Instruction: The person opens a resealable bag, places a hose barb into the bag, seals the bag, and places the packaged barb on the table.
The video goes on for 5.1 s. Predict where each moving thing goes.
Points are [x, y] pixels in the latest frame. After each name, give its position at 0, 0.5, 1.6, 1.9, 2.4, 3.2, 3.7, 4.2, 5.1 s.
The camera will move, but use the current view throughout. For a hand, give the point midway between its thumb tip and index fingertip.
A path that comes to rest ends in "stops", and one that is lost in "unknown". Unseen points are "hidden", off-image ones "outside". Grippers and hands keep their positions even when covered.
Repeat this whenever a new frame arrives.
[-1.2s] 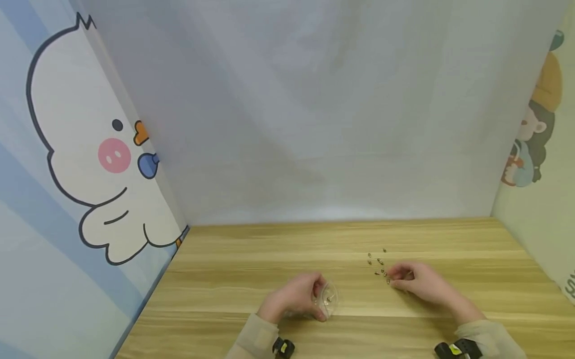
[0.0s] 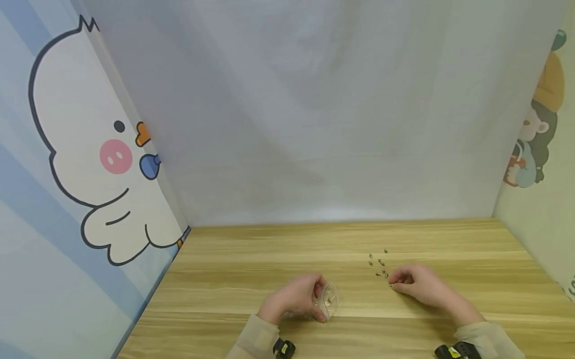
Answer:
small metal hose barb: [391, 285] [386, 286] [338, 292] [333, 296] [330, 294] hidden hidden hidden hidden
right hand: [381, 279] [377, 281] [334, 287] [329, 289] [326, 285] [326, 286] [326, 285] [328, 285] [372, 268]

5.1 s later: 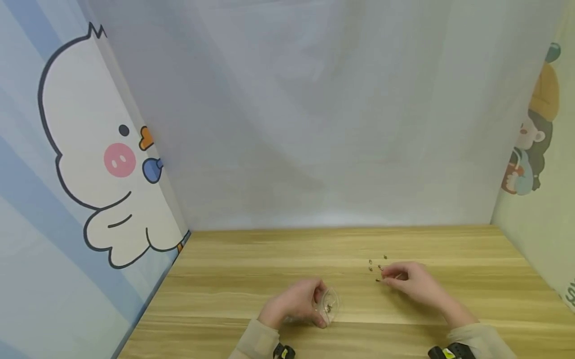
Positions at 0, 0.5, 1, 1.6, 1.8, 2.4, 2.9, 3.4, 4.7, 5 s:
small metal hose barb: [387, 281] [387, 281] [387, 281] [387, 281] [387, 282] [386, 283] [386, 284] [387, 286] [372, 289] [361, 291]
right hand: [372, 273] [380, 276] [376, 277] [375, 276] [376, 277] [376, 278] [376, 279] [377, 280] [364, 282] [353, 286]

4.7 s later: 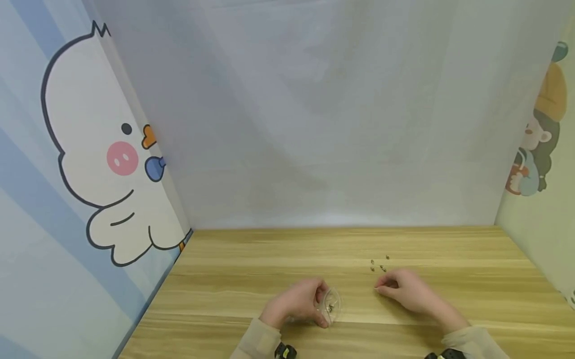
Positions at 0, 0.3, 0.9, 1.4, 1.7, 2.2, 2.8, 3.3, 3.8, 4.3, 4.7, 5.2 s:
small metal hose barb: [375, 289] [364, 292] [341, 296] [333, 296] [333, 296] [331, 296] [331, 296] [331, 297] [331, 298] [330, 297] hidden hidden
right hand: [367, 283] [355, 286] [336, 290] [328, 290] [328, 290] [327, 289] [328, 290] [328, 290] [328, 290] [329, 290] [337, 283] [345, 281]

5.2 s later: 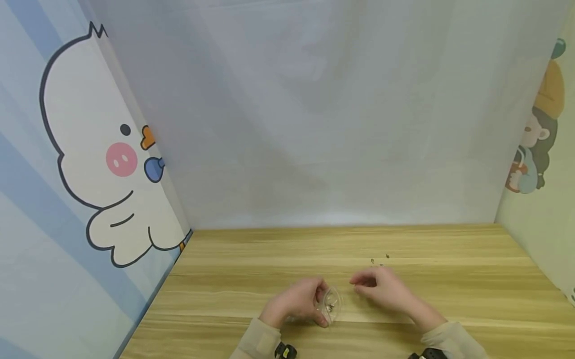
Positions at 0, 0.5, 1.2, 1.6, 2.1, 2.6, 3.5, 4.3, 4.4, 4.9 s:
small metal hose barb: [386, 277] [386, 277] [386, 277] [386, 277] [385, 276] [384, 277] [385, 279] [382, 280] [379, 281] [364, 287]
right hand: [345, 280] [356, 276] [376, 268] [375, 270] [375, 272] [375, 272] [376, 274] [373, 275] [370, 275] [356, 283]

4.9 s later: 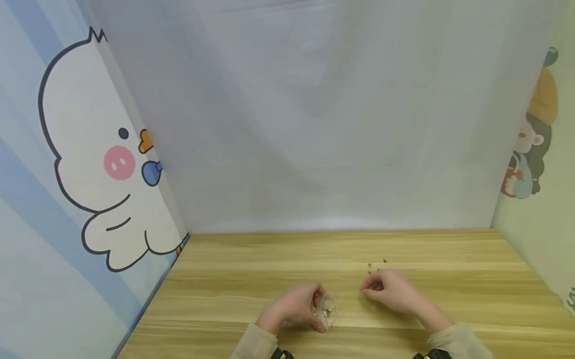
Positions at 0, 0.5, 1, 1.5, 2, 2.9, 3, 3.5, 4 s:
small metal hose barb: [361, 291] [343, 295] [339, 297] [336, 298] [333, 298] [331, 299] [331, 299] hidden hidden
right hand: [354, 287] [338, 291] [334, 292] [331, 294] [328, 293] [327, 292] [327, 292] [340, 280] [363, 269]

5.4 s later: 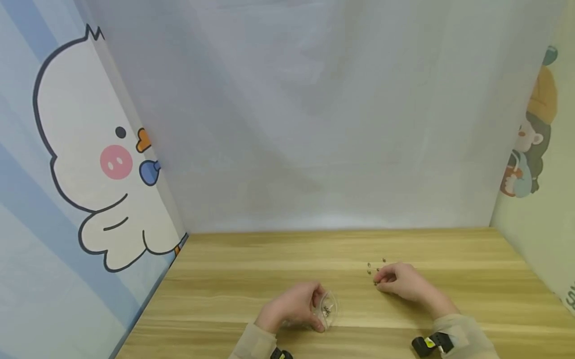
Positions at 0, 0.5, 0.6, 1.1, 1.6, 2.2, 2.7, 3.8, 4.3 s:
small metal hose barb: [376, 284] [376, 284] [375, 284] [375, 285] [367, 286] [353, 294] [350, 299] [337, 302] [331, 307]
right hand: [367, 279] [367, 280] [368, 279] [367, 279] [360, 281] [346, 291] [343, 295] [333, 297] [328, 301]

